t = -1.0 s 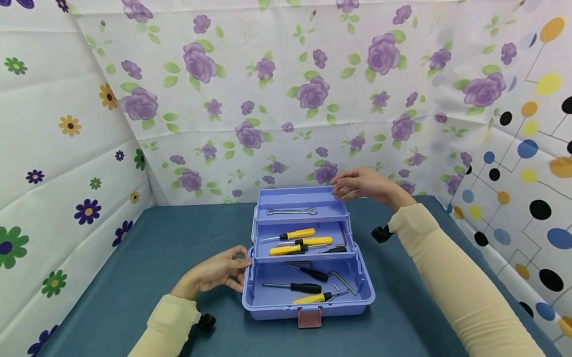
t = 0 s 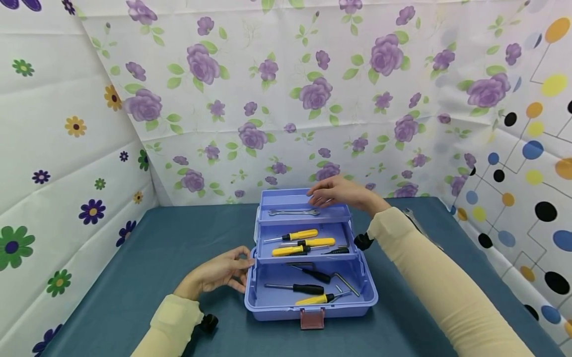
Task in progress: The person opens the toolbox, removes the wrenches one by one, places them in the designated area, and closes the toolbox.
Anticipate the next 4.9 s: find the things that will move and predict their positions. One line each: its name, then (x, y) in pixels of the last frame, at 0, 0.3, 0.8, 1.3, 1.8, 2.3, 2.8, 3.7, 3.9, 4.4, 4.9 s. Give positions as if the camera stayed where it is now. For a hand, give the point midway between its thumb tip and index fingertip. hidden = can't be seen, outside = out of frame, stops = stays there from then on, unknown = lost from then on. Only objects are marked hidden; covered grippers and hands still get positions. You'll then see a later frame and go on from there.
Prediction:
right hand: (306, 194) (300, 196) (296, 199) (290, 202) (289, 206) stops

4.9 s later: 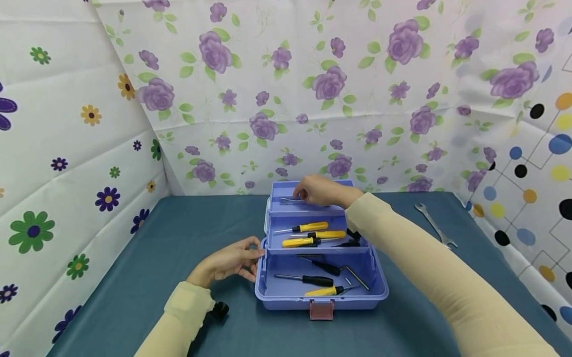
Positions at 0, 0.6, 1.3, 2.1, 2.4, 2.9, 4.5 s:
small silver wrench: (302, 201) (304, 202) (305, 202) (307, 194) (310, 190) (321, 183) (382, 184)
right hand: (296, 198) (297, 198) (297, 199) (299, 192) (302, 186) (312, 176) (373, 176)

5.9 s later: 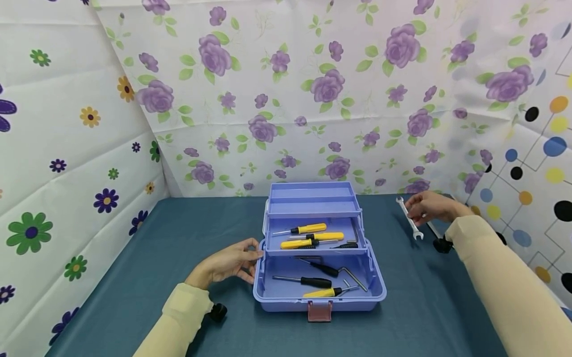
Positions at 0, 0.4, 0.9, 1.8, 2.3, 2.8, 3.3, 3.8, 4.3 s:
small silver wrench: (409, 218) (415, 230) (418, 235) stops
right hand: (400, 211) (405, 221) (407, 226) (408, 227) (408, 228) (408, 228) (395, 210) (380, 204) (369, 204)

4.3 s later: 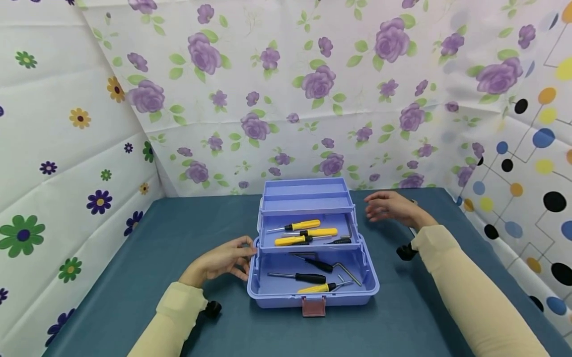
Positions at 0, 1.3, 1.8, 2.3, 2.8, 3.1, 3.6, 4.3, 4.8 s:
left hand: (255, 248) (248, 211) (250, 205) (252, 204) (256, 205) (258, 204) (259, 201) (257, 196) (254, 190)
right hand: (363, 199) (354, 200) (351, 198) (348, 199) (345, 200) (344, 200) (344, 197) (345, 188) (348, 183)

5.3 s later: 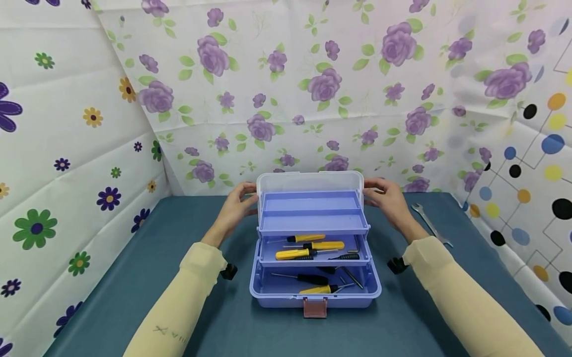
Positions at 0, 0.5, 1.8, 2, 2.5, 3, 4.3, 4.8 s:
left hand: (257, 190) (255, 192) (252, 202) (252, 203) (251, 207) (251, 208) (265, 209) (272, 218)
right hand: (356, 185) (358, 187) (366, 195) (366, 197) (369, 201) (369, 204) (359, 206) (356, 217)

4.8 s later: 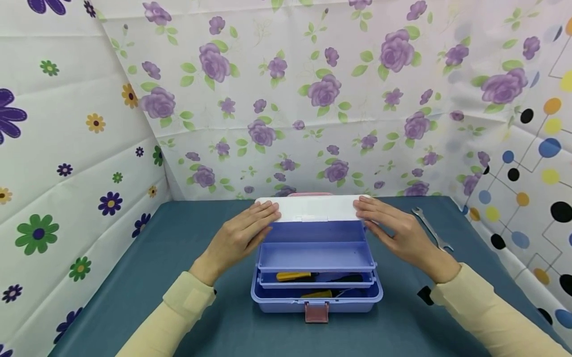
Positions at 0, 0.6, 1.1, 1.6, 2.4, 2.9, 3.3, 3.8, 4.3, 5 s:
purple toolbox with white lid: (316, 254) (315, 256) (316, 258) (316, 261) (316, 263) (316, 265) stops
left hand: (273, 221) (277, 229) (281, 236) (283, 242) (286, 252) (286, 261) (286, 269) (286, 278) (287, 281) (287, 283)
right hand: (356, 220) (356, 231) (355, 238) (353, 242) (354, 259) (353, 263) (354, 271) (352, 279) (352, 282) (351, 284)

